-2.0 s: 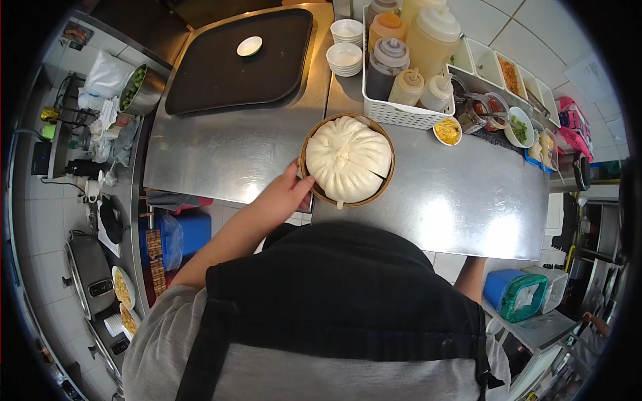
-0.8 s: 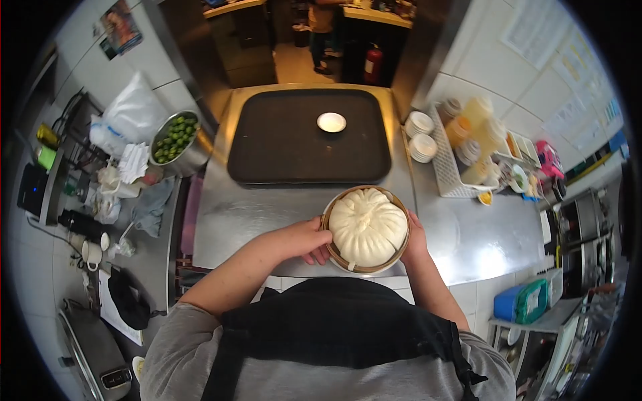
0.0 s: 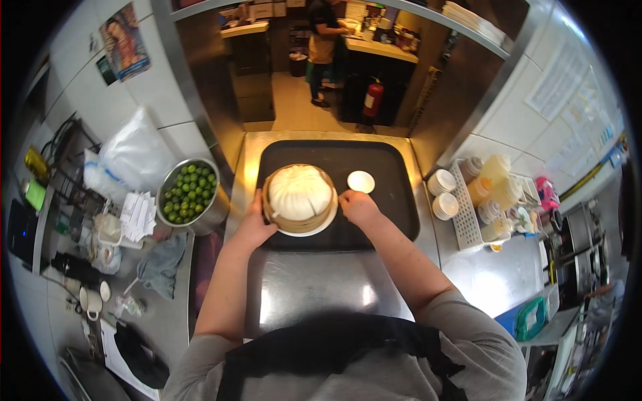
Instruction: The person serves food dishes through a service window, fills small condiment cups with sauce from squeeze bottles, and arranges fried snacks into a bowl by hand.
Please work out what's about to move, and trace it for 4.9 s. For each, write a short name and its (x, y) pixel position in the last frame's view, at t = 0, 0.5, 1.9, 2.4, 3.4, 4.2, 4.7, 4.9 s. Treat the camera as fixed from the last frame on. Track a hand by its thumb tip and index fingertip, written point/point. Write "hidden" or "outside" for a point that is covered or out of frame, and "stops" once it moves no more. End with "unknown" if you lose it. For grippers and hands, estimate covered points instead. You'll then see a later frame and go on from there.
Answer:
white plate: (301, 229) (297, 213) stops
small white sauce dish: (361, 181) (422, 184) hidden hidden hidden hidden hidden hidden
bowl of stir-fried noodles: outside outside outside outside (318, 351) (385, 273) stops
black cloth cap: (140, 356) (140, 356) (140, 356) (140, 356) (140, 356) (122, 383) (138, 331) (151, 341)
left hand: (276, 222)/(263, 188) (263, 299)/(261, 281) unknown
right hand: (342, 194)/(342, 195) (421, 193)/(423, 193) outside outside (360, 367)/(349, 344) (296, 344)/(291, 346) (148, 311)/(152, 312) (161, 306)/(161, 304)

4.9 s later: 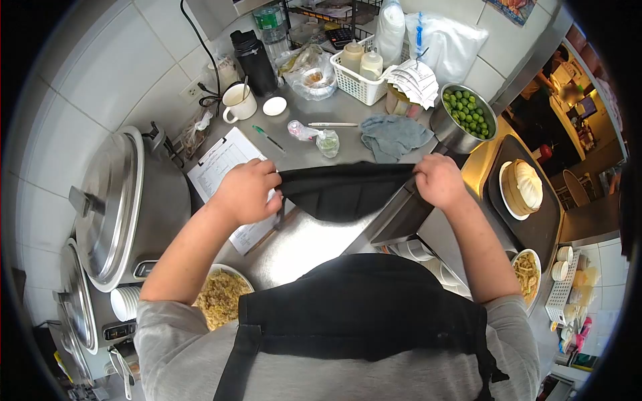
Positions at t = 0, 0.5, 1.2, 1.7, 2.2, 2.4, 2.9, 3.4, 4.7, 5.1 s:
black cloth cap: (346, 189) (371, 176) (395, 149) (382, 133) (335, 11) (331, 3) (345, 5) hidden hidden hidden
left hand: (270, 190)/(269, 185) (292, 178)/(285, 167) (377, 143)/(367, 130) (368, 112)/(339, 57) (321, 2)/outside outside outside (480, 182)/(485, 170) (509, 270)/(507, 255) (507, 271)/(508, 257)
right hand: (423, 171)/(422, 170) (439, 180)/(453, 179) (423, 159)/(427, 146) (389, 116)/(390, 94) (421, 114)/(415, 110) (441, 127)/(435, 122) (470, 145)/(466, 140) (544, 289)/(541, 283) (573, 284)/(574, 283) (573, 287)/(574, 285)

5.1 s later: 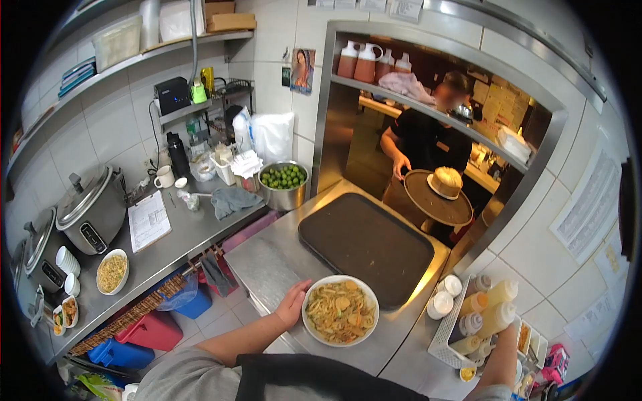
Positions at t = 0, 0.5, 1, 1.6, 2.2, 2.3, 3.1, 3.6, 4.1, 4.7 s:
bowl of stir-fried noodles: (340, 311) (341, 310) (341, 311) (338, 310) (355, 254) stops
left hand: (302, 290)/(308, 280) (312, 287)/(320, 273) (315, 292)/(325, 277) (308, 287)/(320, 272) (296, 271)/(304, 264) (296, 270)/(305, 264) (269, 262)/(271, 255) (274, 267)/(273, 257) (245, 254)/(252, 247) (182, 183)/(187, 181)
right hand: (496, 324)/(500, 321) (516, 279)/(516, 279) (359, 290)/(361, 289) (471, 291)/(473, 282) (507, 337)/(505, 335) (509, 339)/(505, 337) (479, 228)/(478, 224) (363, 238)/(361, 235) (276, 198)/(271, 184) (233, 200)/(232, 201)

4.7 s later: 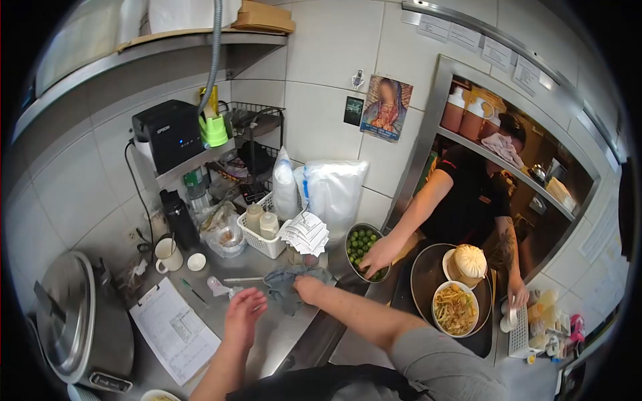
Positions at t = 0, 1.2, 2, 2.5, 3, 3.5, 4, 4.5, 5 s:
clipboard with papers: (174, 330) (174, 330) (174, 330) (174, 330) (174, 330) (174, 330) (174, 330) (178, 328) (198, 328)
paper order ticket: (433, 27) (311, 195) (306, 224) (306, 224) (306, 224) (306, 224) hidden hidden hidden
paper order ticket: (464, 37) hidden (456, 31) (425, 23) (425, 23) (425, 23) hidden hidden hidden
paper order ticket: (497, 53) (497, 53) (497, 53) (497, 53) (454, 32) (456, 36) hidden hidden hidden
paper order ticket: (527, 74) (527, 74) (527, 74) (527, 74) (527, 74) (490, 46) hidden hidden hidden
left hand: (248, 298)/(251, 289) (308, 193)/(298, 167) (299, 220)/(288, 189) (258, 220)/(251, 194) (262, 230)/(257, 205) (262, 244)/(262, 220) (229, 324)/(220, 307) (182, 362)/(164, 359) (189, 369)/(185, 367)
right hand: (299, 284)/(296, 284) (388, 222)/(366, 202) (441, 34)/(451, 22) (443, 30)/(451, 15) (456, 38)/(462, 23) (476, 52)/(482, 37) (340, 241)/(336, 217) (200, 311)/(196, 300) (225, 322)/(221, 319)

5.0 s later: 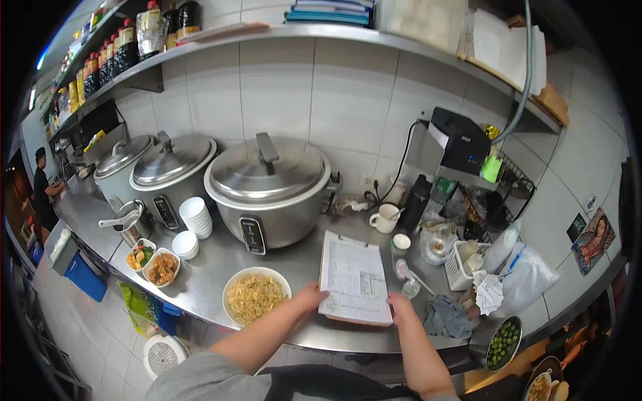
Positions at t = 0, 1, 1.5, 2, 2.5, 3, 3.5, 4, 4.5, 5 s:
clipboard with papers: (354, 279) (214, 18) hidden hidden hidden hidden hidden hidden hidden hidden
bowl of fried rice: (256, 297) (256, 297) (256, 297) (256, 297) (263, 298) (334, 305) (365, 289) (373, 290) stops
square dish of fried chicken: (162, 268) (162, 268) (162, 268) (162, 268) (162, 267) (186, 285) (249, 288) (247, 286) stops
left hand: (329, 292)/(324, 288) (161, 13)/(161, 16) unknown
right hand: (384, 294)/(381, 289) (434, 340)/(429, 333) unknown

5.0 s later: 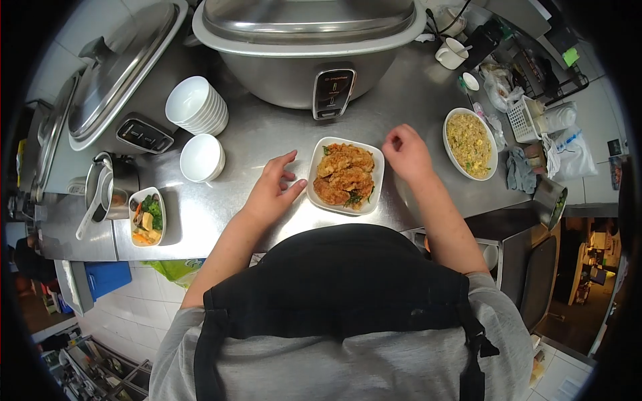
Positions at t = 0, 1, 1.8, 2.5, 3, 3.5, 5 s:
square dish of fried chicken: (345, 176) (383, 152) (415, 104) stops
square dish of vegetables and tofu: (146, 218) (146, 218) (244, 200) (397, 166) (420, 152) (424, 156) (424, 156)
green pen: hidden hidden hidden hidden (488, 104) (491, 114) (468, 108)
left hand: (305, 181)/(296, 151) (113, 224)/(115, 219) (211, 208)/(209, 189) (376, 146)/(378, 123) (403, 131)/(394, 105) (494, 105)/(491, 101) (468, 107)/(472, 106)
right hand: (384, 143)/(388, 144) (414, 140)/(409, 138) (451, 180)/(448, 173) (440, 189)/(429, 183) (488, 229)/(482, 211) (436, 302)/(432, 299) (518, 276)/(523, 268)

